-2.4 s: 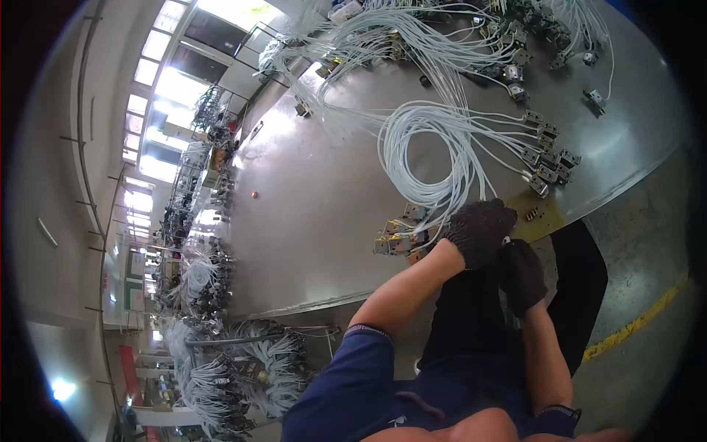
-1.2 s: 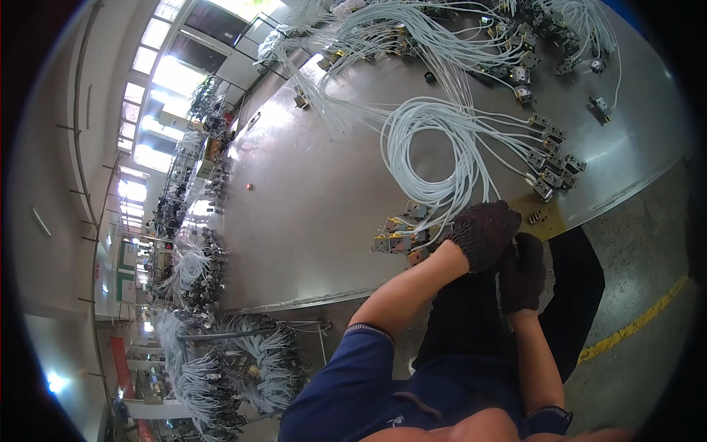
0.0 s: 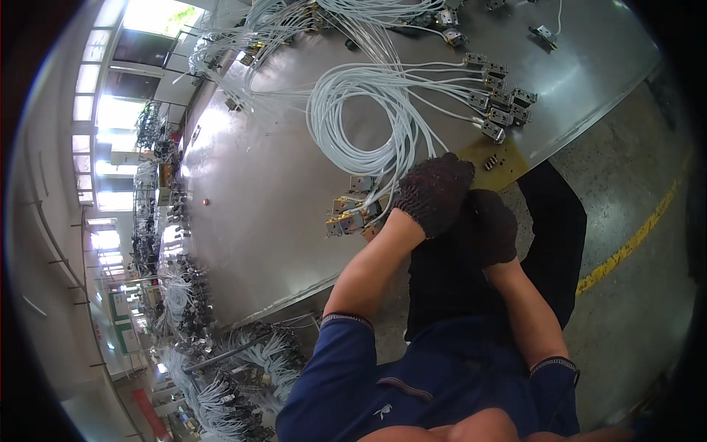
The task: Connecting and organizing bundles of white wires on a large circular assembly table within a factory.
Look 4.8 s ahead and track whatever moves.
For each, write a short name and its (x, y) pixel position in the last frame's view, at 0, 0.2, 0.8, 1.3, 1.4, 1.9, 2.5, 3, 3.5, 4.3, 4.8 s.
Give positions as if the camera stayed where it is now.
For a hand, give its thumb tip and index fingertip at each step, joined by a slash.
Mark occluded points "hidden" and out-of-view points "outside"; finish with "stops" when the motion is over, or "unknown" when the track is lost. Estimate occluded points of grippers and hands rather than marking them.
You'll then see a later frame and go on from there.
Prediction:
metal bracket on white cable: hidden hidden hidden hidden hidden hidden hidden hidden (446, 201) (437, 204) (423, 217)
slim metal hand tool: hidden hidden hidden hidden (471, 245) (474, 231) (478, 214) (468, 207) (459, 199) hidden hidden
left hand: (460, 188)/(465, 170) (459, 189)/(465, 171) (463, 187)/(463, 178) (463, 186)/(463, 178) (464, 187)/(464, 178) (464, 189)/(466, 177) (465, 188)/(466, 177) (463, 190)/(464, 175) (444, 210)/(452, 159) (452, 221)/(431, 189) (438, 232)/(413, 199)
right hand: (466, 205)/(467, 195) (467, 207)/(467, 198) (468, 204)/(466, 196) (462, 208)/(464, 196) (466, 204)/(469, 194) (473, 196)/(467, 195) (467, 206)/(474, 188) (469, 203)/(465, 204) (460, 208)/(457, 198) (476, 242)/(470, 231) (475, 238)/(470, 231)

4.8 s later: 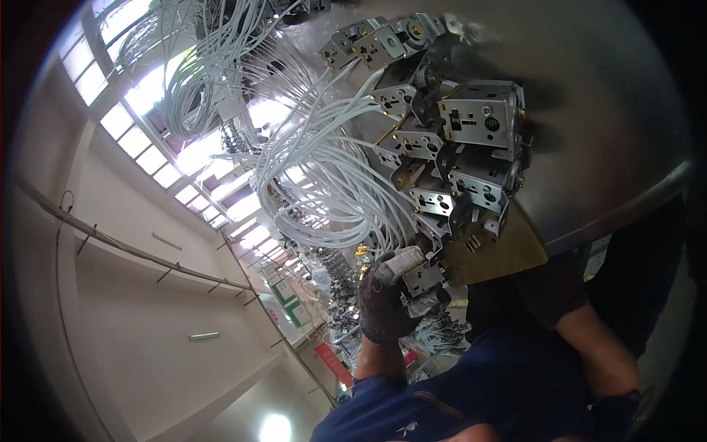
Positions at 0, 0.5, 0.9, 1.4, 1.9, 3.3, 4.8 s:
metal bracket on white cable: (423, 278) (421, 279) (425, 276) (445, 265) (458, 263) hidden hidden
slim metal hand tool: hidden hidden hidden hidden (492, 273) (471, 301) hidden
left hand: (442, 294)/(413, 253) (442, 294)/(415, 256) (445, 286)/(420, 252) (452, 268)/(434, 228) (449, 254)/(444, 225) (457, 256)/(447, 225) (462, 247)/(456, 223)
right hand: (518, 266)/(517, 246) (519, 262)/(520, 232) (521, 257)/(521, 229) (523, 259)/(522, 241) (496, 290)/(505, 269) (458, 284)/(468, 268) (467, 254)/(483, 239)

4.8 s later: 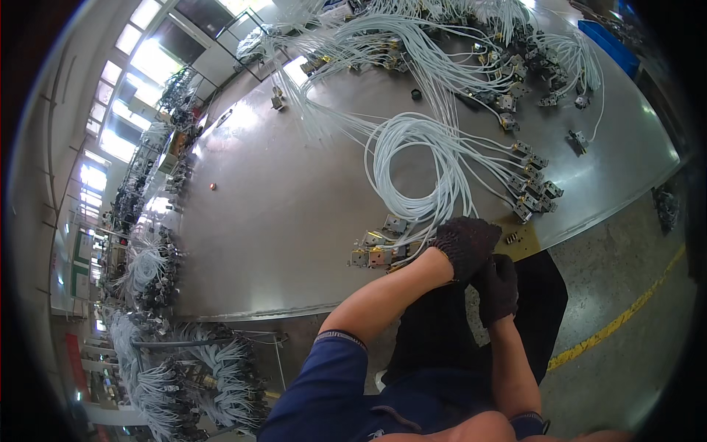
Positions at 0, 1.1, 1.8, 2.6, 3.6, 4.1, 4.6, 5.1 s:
left hand: (485, 252)/(489, 237) (481, 249)/(485, 239) (483, 248)/(486, 237) (485, 247)/(488, 236) (481, 254)/(486, 238) (473, 264)/(484, 233) (467, 255)/(482, 229) (464, 253)/(477, 228)
right hand: (486, 257)/(484, 260) (484, 259)/(480, 262) (481, 265)/(484, 256) (481, 266)/(484, 255) (483, 266)/(482, 260) (472, 278)/(475, 276) (482, 275)/(472, 272) (486, 275)/(488, 263)

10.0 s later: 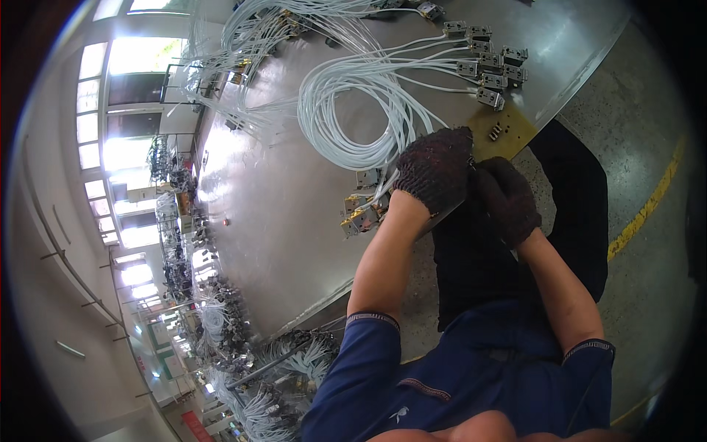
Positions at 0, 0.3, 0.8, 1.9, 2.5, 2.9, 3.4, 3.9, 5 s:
metal bracket on white cable: (471, 164) (471, 163) (471, 164) (466, 137) (473, 116) stops
slim metal hand tool: (481, 186) (481, 186) (484, 190) hidden (512, 163) (509, 183) (514, 185) (515, 191) (519, 192)
left hand: (461, 175)/(461, 137) (463, 174)/(464, 136) (468, 172)/(463, 141) (458, 151)/(435, 104) (454, 178)/(455, 151) (442, 183)/(447, 162) (447, 178)/(448, 161) (431, 193)/(441, 171) (453, 178)/(453, 153)
right hand: (478, 180)/(475, 176) (481, 176)/(476, 174) (476, 182)/(476, 168) (478, 135)/(469, 121) (509, 173)/(501, 143) (506, 189)/(505, 174) (508, 188)/(505, 169) (511, 192)/(509, 183) (519, 194)/(518, 182)

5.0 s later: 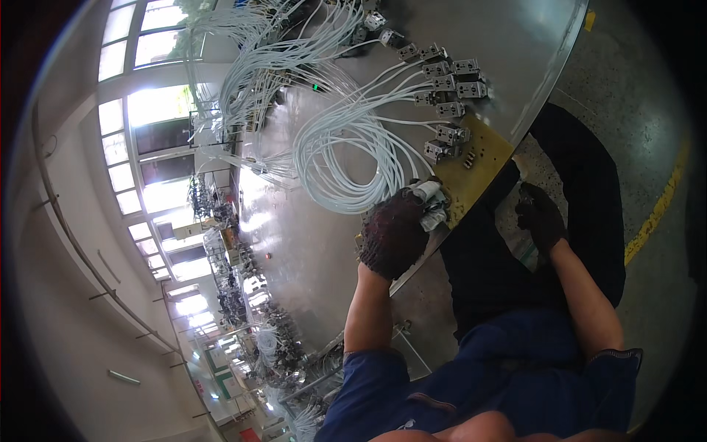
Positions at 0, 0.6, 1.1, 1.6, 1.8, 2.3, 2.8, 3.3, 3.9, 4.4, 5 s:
metal bracket on white cable: (435, 207) (446, 204) (450, 197) (454, 199) (456, 200) (456, 199) (455, 199) (456, 201) hidden hidden hidden
slim metal hand tool: (525, 200) (521, 201) (492, 208) (466, 207) (466, 207) (467, 209) (463, 210) (466, 209) hidden hidden hidden
left hand: (435, 212)/(433, 187) (447, 208)/(445, 184) (439, 199)/(446, 179) (449, 201)/(447, 177) (449, 202)/(447, 178) (446, 200)/(447, 178) (450, 199)/(445, 178) (452, 200)/(447, 178) (456, 205)/(447, 176) (456, 194)/(449, 176) (456, 192)/(451, 173)
right hand: (523, 203)/(523, 188) (518, 204)/(518, 192) (495, 214)/(492, 198) (466, 217)/(464, 200) (468, 218)/(465, 200) (472, 221)/(466, 201) (464, 223)/(463, 201) (465, 218)/(463, 202) (461, 223)/(455, 207) (476, 215)/(467, 196) (464, 200)/(466, 192)

